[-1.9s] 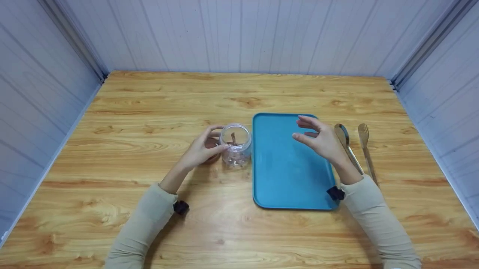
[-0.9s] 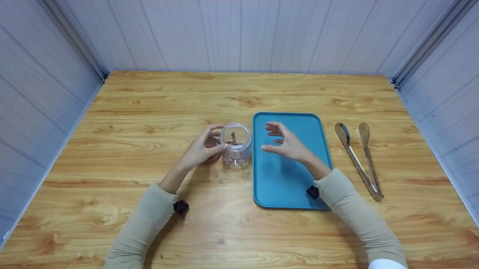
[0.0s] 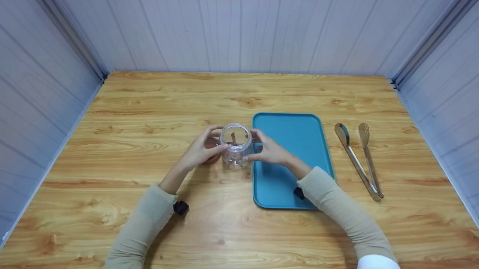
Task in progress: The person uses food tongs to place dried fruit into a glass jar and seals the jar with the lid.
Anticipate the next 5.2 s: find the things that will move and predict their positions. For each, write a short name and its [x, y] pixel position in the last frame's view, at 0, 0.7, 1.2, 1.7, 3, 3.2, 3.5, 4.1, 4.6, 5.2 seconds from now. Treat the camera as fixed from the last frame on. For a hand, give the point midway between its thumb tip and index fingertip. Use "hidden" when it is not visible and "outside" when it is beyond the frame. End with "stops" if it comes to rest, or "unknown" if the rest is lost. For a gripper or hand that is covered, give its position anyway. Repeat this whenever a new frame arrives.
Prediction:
left hand: [224, 136] [224, 136] [224, 136] [223, 136] [199, 136] [199, 144] [200, 147] stops

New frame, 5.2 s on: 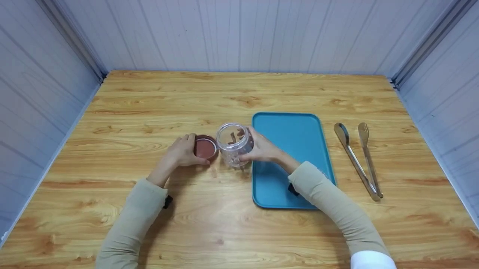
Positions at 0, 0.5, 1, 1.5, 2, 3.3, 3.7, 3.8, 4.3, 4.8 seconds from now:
clear glass jar: [234, 145] [240, 140] [250, 139] [258, 139] [262, 142] [253, 147] stops
reddish-brown jar lid: [205, 147] [204, 142] [205, 139] [202, 137] [200, 134] [216, 141] [223, 142] [225, 144] [228, 145] [230, 146]
left hand: [200, 148] [201, 141] [203, 138] [200, 134] [194, 128] [217, 134] [225, 137] [226, 138] [230, 140] [233, 141]
right hand: [236, 142] [239, 135] [250, 137] [258, 137] [262, 140] [254, 147] [253, 148] stops

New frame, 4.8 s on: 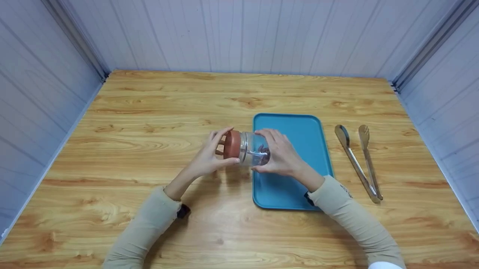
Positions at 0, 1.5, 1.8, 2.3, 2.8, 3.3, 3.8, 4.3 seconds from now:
reddish-brown jar lid: [233, 146] [238, 148] [239, 148] [240, 148] stops

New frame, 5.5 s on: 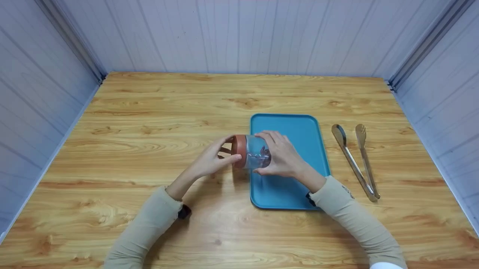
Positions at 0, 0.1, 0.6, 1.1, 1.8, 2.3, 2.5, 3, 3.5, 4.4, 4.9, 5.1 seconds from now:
reddish-brown jar lid: [239, 151] [239, 151] [240, 151] [240, 150] [239, 152] [239, 152] [239, 152] [239, 151] [239, 151] [241, 146] [242, 139] [244, 138]

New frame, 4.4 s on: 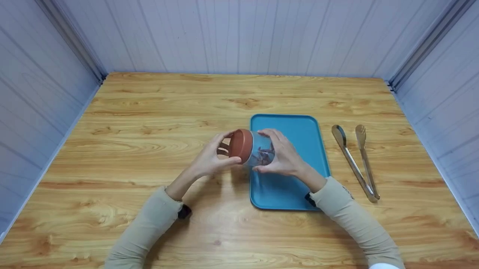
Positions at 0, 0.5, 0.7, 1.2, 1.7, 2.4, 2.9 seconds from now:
clear glass jar: [258, 149] [259, 149] [258, 151] [254, 158] [249, 167] [238, 170] [235, 170]
left hand: [236, 143] [235, 143] [236, 142] [236, 143] [236, 146] [230, 147] [226, 147]
right hand: [254, 149] [254, 145] [253, 145] [252, 141] [250, 146] [243, 147] [240, 147]

